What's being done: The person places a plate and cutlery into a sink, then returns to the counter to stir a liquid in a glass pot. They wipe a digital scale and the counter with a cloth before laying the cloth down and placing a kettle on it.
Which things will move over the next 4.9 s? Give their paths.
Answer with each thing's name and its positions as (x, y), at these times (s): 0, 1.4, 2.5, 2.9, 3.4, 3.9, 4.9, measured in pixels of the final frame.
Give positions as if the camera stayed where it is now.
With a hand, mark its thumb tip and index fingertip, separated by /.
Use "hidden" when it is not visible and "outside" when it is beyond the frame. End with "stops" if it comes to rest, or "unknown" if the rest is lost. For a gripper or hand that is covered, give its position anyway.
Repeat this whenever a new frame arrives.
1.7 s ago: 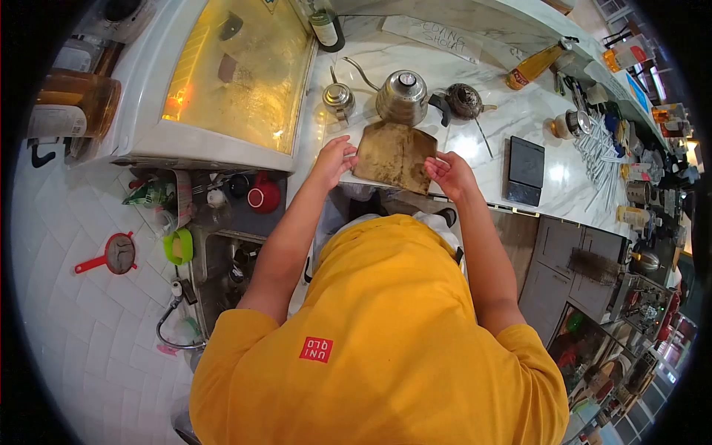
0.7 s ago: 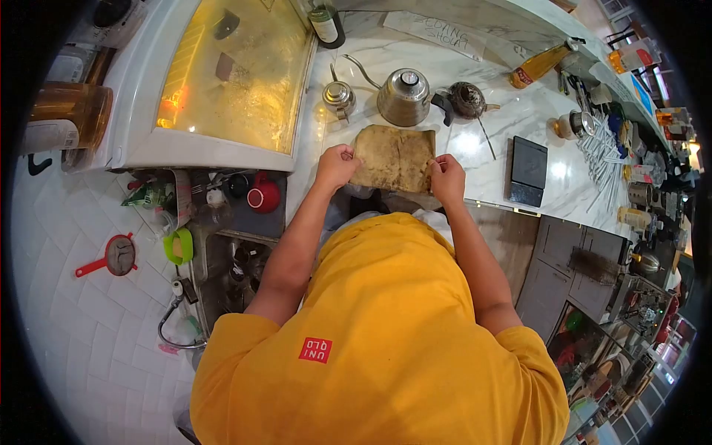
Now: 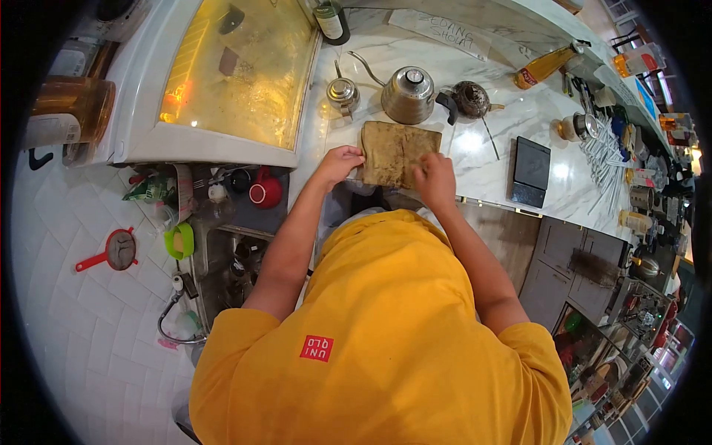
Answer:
stained brown cloth: (399, 155) (422, 164) (425, 167) (422, 164) (397, 163) (371, 150) (417, 164)
left hand: (361, 159)/(361, 157) (352, 157)/(351, 148) (426, 153)/(420, 143) (415, 148)/(405, 143) (365, 146)/(354, 142) (379, 198)/(371, 191) (367, 178)/(378, 159)
right hand: (414, 168)/(421, 164) (493, 193)/(488, 191) (419, 197)/(418, 200) (438, 202)/(435, 203) (445, 150)/(441, 155) (419, 144)/(416, 145) (442, 158)/(458, 133)

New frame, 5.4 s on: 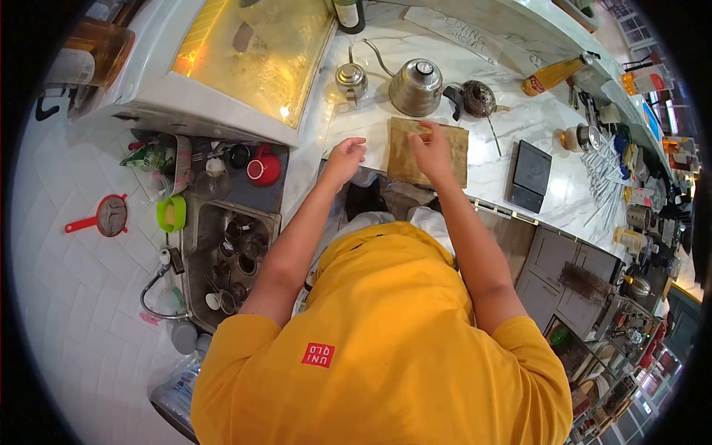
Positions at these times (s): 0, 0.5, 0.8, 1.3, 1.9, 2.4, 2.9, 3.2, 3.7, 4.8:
stained brown cloth: (427, 154) (427, 152) (405, 149) (405, 152) (404, 149) (404, 149) (404, 146) (404, 145) (398, 147) (398, 147)
large steel gooseneck kettle with black handle: (416, 87) (416, 87) (416, 87) (416, 87) (416, 87) (416, 87) (416, 87) (416, 87) (415, 88) (432, 103)
left hand: (364, 148)/(366, 141) (397, 152)/(388, 149) (370, 142)/(366, 138) (369, 154)/(361, 141) (373, 118)/(372, 116) (371, 125)/(369, 113) (368, 135)/(359, 115) (365, 154)/(361, 127) (361, 133)/(344, 113) (362, 145)/(353, 133)
right hand: (411, 137)/(423, 123) (454, 162)/(468, 153) (439, 164)/(445, 159) (443, 158)/(451, 149) (445, 132)/(447, 131) (442, 135)/(447, 138) (442, 136)/(450, 134) (442, 129)/(455, 126) (440, 91)/(454, 90) (460, 115)/(465, 132)

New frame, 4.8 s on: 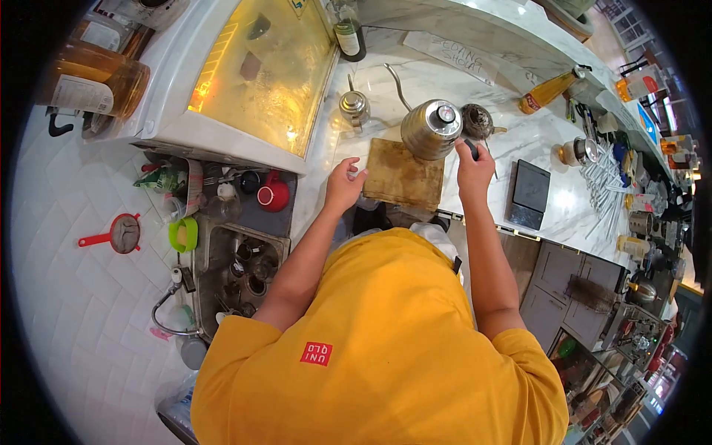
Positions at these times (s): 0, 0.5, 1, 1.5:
large steel gooseneck kettle with black handle: (432, 129) (427, 164) stops
left hand: (366, 172)/(358, 160) (364, 154)/(353, 142) (355, 112)/(343, 117) (359, 115)/(360, 126)
right hand: (457, 141)/(462, 157) (449, 179)/(453, 196) stops

